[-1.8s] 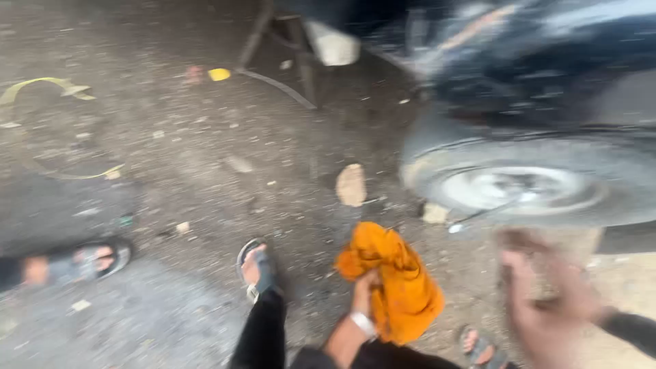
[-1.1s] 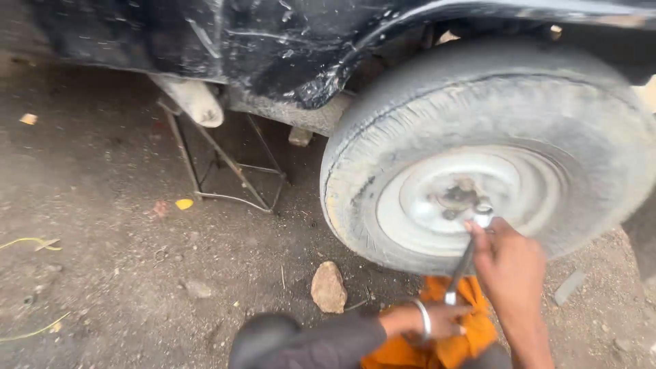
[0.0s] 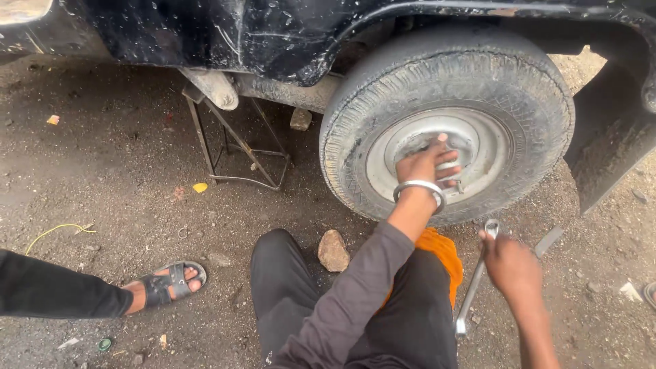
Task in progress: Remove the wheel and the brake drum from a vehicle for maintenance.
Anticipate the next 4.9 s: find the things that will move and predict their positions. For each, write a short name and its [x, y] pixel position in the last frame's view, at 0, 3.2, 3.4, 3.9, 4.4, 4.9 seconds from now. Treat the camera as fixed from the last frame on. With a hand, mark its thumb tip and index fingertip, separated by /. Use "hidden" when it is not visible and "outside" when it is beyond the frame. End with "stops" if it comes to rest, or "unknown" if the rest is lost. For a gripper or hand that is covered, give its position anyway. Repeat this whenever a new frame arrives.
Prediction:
silver offset ring spanner: [475, 279] hidden hidden hidden [498, 353] [498, 353]
left hand: [446, 143]/[449, 146] [444, 151]/[437, 150] [452, 158]/[435, 155] [436, 160]/[443, 167] [432, 167]/[428, 183] [399, 257]/[407, 259]

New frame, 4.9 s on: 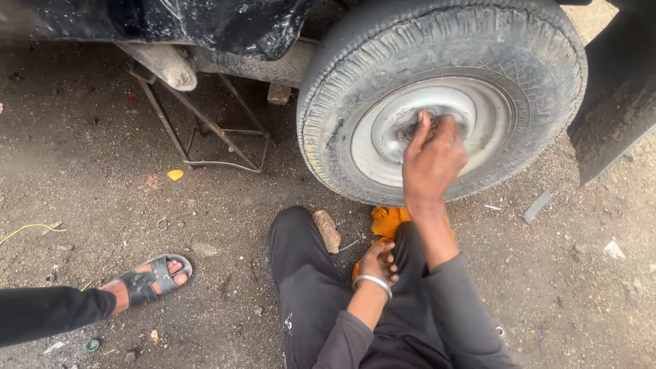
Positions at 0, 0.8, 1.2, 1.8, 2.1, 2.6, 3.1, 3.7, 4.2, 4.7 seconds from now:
silver offset ring spanner: [499, 334] [464, 362] [475, 349] [373, 184] [363, 171] [478, 186] [388, 189] [429, 186] [533, 142] [480, 285]
left hand: [383, 242]/[392, 243] [418, 126]/[425, 117] [386, 160]/[381, 160] [327, 280]/[329, 291] [288, 277]/[296, 282] [316, 239]/[318, 243] [325, 250]/[325, 253] [338, 252]/[337, 251] [358, 211]/[362, 203] [424, 117]/[446, 134]
right hand: [420, 113]/[427, 126] [481, 341]/[492, 358] [483, 328]/[489, 336] [403, 146]/[386, 163] [416, 136]/[396, 149] [442, 159]/[449, 151] [443, 145]/[416, 161] [421, 152]/[424, 174] [448, 145]/[463, 143] [472, 254]/[472, 275]

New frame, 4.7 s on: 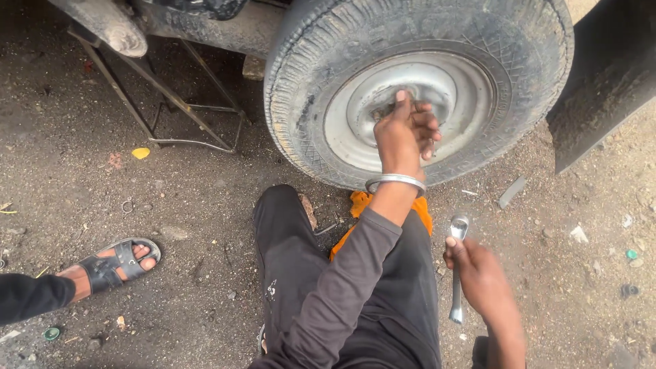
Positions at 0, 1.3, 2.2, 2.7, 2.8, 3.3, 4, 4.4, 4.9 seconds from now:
silver offset ring spanner: [457, 270] [420, 157] [413, 184] [396, 180] [458, 173] [490, 266] outside hidden hidden
steel lug nut: hidden hidden hidden hidden hidden [395, 119] [401, 120] [401, 121] [389, 133]
left hand: [404, 92]/[427, 111] [395, 92]/[410, 104] [394, 93]/[418, 90] [389, 84]/[414, 94] [398, 88]/[414, 95] [406, 132]/[402, 125] [413, 109]/[408, 119] [434, 125]/[418, 121] [395, 148]/[391, 147]
right hand: [451, 238]/[450, 259] [423, 139]/[416, 129] [428, 137]/[430, 153] [418, 127]/[411, 126] [418, 128]/[420, 132] [480, 249]/[488, 263] [453, 326]/[459, 334] [446, 310]/[454, 321] [440, 167]/[442, 173]

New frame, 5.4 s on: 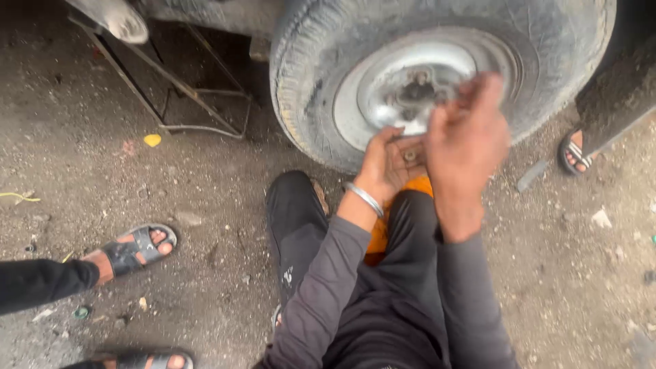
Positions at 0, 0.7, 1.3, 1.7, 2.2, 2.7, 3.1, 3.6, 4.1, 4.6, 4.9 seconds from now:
orange cloth: [395, 205] [395, 205] [395, 205] [395, 205] [395, 205] [395, 205] [354, 220] [390, 219] [460, 260] [451, 314] [440, 308]
steel lug nut: [410, 156] [412, 143] [411, 147] [411, 151] hidden hidden hidden [312, 270] hidden hidden hidden
left hand: [396, 118]/[424, 130] [400, 128]/[434, 130] [403, 120]/[433, 126] [403, 126]/[434, 135] [293, 224]/[310, 224] [245, 259]/[260, 257] [326, 258]/[340, 263] [317, 249]/[325, 269] [405, 231]/[387, 213] [440, 246]/[451, 243] [466, 239]/[476, 229]
right hand: [440, 104]/[456, 85] [493, 103]/[506, 88] [493, 106]/[488, 98] [491, 146]/[495, 127] [443, 261]/[449, 214] [374, 185]/[393, 178] [387, 196]/[388, 188] [374, 244]/[373, 240] [525, 252]/[530, 240] [519, 259]/[447, 217] [533, 221]/[454, 194]

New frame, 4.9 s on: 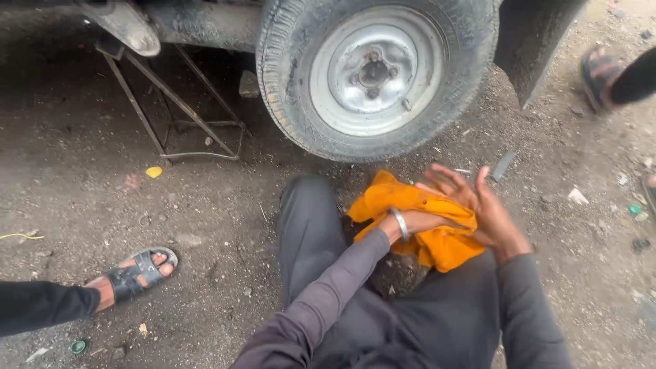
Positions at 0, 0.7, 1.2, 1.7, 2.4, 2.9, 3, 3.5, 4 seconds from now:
orange cloth: [420, 220] [408, 218] [413, 227] [399, 207] [423, 224] [422, 248] [420, 248] [404, 220] [404, 220]
silver offset ring spanner: [474, 342] [474, 342] [474, 342] [474, 342] [474, 342] [474, 342] [527, 341] [503, 309] [506, 267]
left hand: [459, 225]/[466, 218] [443, 233]/[445, 222] [455, 247]/[453, 234] [443, 224]/[448, 218] [452, 260]/[457, 255] [442, 286]/[434, 264] [423, 297]/[418, 283] [396, 262]/[377, 238] [375, 242]/[372, 240]
right hand: [489, 165]/[430, 168] [460, 210]/[443, 191] [445, 205]/[446, 206] [447, 229]/[461, 199] [480, 225]/[437, 230] outside [515, 364]/[520, 366] [489, 321]/[502, 324] [505, 252]/[496, 255]

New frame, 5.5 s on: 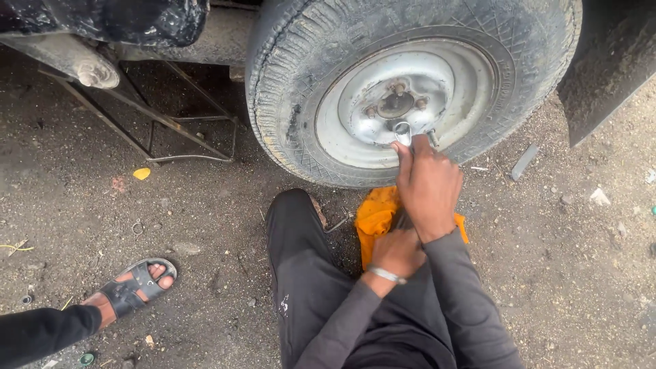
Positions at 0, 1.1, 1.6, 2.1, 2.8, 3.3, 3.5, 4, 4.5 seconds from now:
silver offset ring spanner: [404, 190] [497, 181] hidden hidden hidden hidden hidden hidden hidden
steel lug nut: [391, 125] [391, 125] [391, 125] [394, 120] [398, 113] [384, 116] [390, 104] hidden hidden
left hand: [426, 246]/[419, 230] [350, 204]/[356, 195] [386, 129]/[397, 139] outside [103, 256]/[111, 238] [377, 119]/[393, 121] [391, 121]/[407, 126] [383, 142]/[393, 145] [372, 127]/[386, 124]
right hand: [396, 143]/[412, 150] [406, 152]/[423, 155] unknown

